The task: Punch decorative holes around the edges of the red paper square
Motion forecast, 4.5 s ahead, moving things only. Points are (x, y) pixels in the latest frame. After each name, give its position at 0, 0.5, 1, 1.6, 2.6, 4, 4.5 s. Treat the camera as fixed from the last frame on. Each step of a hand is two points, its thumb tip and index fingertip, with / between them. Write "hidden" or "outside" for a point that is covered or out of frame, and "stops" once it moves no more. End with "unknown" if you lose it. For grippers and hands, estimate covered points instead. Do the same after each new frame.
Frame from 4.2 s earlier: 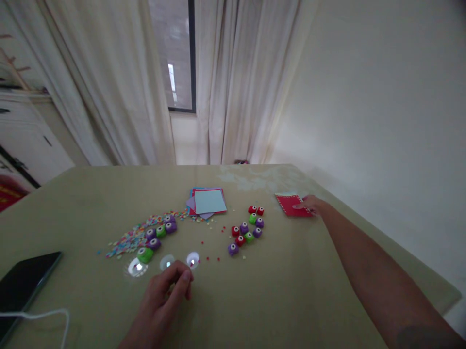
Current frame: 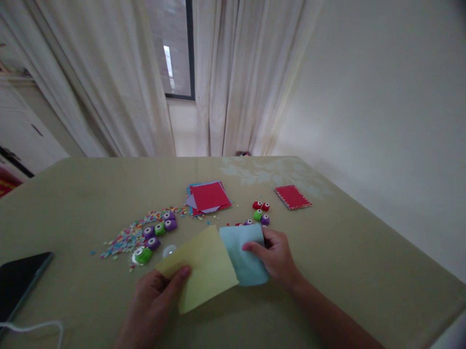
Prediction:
light blue paper square: (244, 254) (276, 301) (269, 303) (265, 303) (254, 271) (294, 229) (274, 242)
yellow paper square: (200, 268) hidden hidden (206, 199) stops
right hand: (240, 243)/(248, 247) (267, 281)/(281, 273) (262, 279)/(280, 278) (263, 286)/(278, 281) (268, 259)/(266, 262) (304, 228)/(300, 230) (282, 244)/(280, 247)

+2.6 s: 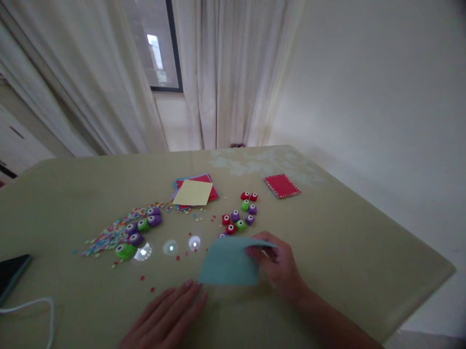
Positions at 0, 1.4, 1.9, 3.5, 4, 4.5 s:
light blue paper square: (232, 260) (275, 217) (255, 230) (245, 237) (211, 282) (196, 291)
green craft punch: (125, 251) (125, 251) (125, 251) (125, 251) (127, 250) (170, 264)
left hand: (196, 338)/(207, 297) (241, 292)/(247, 259) (184, 250)/(187, 223) unknown
right hand: (246, 248)/(246, 250) (284, 215)/(282, 218) (262, 232)/(263, 235) (253, 241)/(255, 244) (216, 273)/(219, 252) (202, 287)/(211, 261)

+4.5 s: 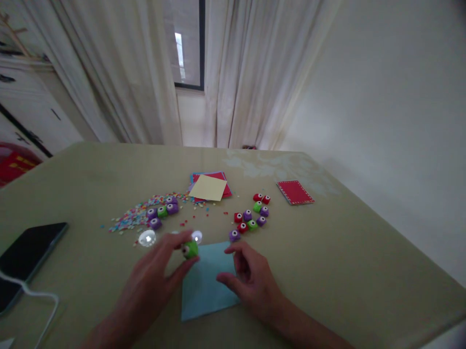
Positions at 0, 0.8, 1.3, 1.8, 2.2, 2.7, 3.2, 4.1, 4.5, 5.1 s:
light blue paper square: (210, 279) (212, 245) (213, 243) (207, 251) stops
green craft punch: (190, 250) (214, 275) (218, 282) (236, 252) (236, 255) (235, 254) (234, 251) (232, 253) (233, 257) (231, 261)
purple craft punch: (234, 236) (242, 221) stops
left hand: (193, 255)/(189, 235) (215, 282)/(219, 264) (206, 284)/(222, 265) (204, 272)/(206, 246) (204, 269)/(208, 247) (206, 272)/(208, 248) (205, 270)/(208, 249) (207, 270)/(208, 247) (206, 268)/(208, 244) (205, 271)/(210, 247)
right hand: (216, 277)/(224, 254) (236, 235)/(231, 221) (208, 306)/(209, 272) (228, 265)/(230, 250) (233, 262)/(233, 251) (231, 256)/(230, 252) (233, 251)/(233, 249) (231, 255)/(228, 249) (232, 260)/(229, 254) (230, 258)/(227, 257)

